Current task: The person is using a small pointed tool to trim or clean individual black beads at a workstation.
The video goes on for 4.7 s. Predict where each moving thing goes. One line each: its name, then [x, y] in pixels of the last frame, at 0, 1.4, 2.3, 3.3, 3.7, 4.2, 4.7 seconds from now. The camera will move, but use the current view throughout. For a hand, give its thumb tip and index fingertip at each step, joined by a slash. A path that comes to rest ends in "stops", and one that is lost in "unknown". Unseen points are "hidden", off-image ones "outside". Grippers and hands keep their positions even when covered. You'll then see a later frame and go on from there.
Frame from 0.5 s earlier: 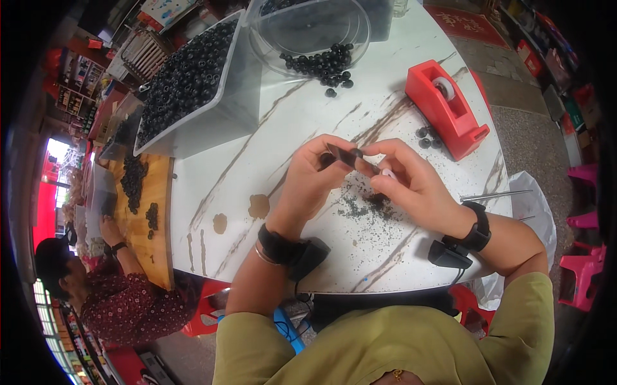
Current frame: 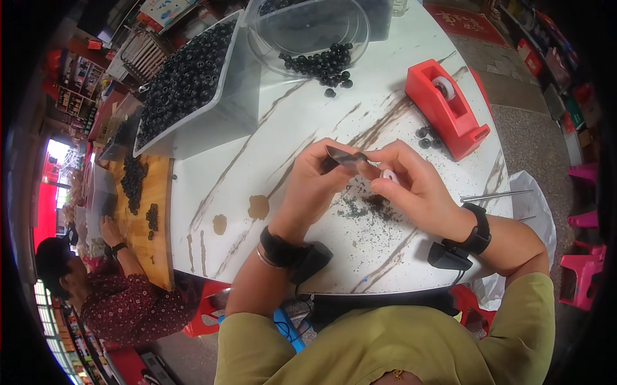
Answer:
small pointed knife: [355, 163] [363, 137] [368, 132] [364, 140] [363, 149] [356, 155] [357, 156]
handful of black beads: [331, 163] [321, 150] [311, 110] [336, 151] [336, 153] stops
left hand: [351, 167]/[355, 155] [313, 120]/[323, 135] [317, 110]/[316, 107] [352, 157]/[354, 144] [353, 159]/[351, 144] [354, 161]/[350, 149] [355, 161]/[345, 153]
right hand: [380, 186]/[371, 162] [383, 161]/[375, 149] [386, 156]/[376, 147] [384, 159]/[372, 150] [380, 165]/[367, 149] [379, 176]/[371, 155] [381, 177]/[370, 157]

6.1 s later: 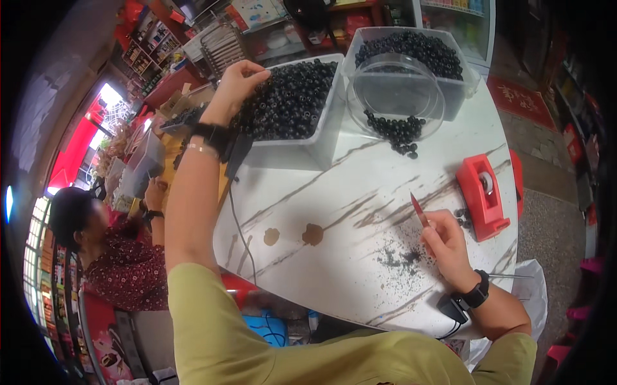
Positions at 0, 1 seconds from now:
left hand: [272, 73]/[268, 72] [321, 48]/[316, 50]

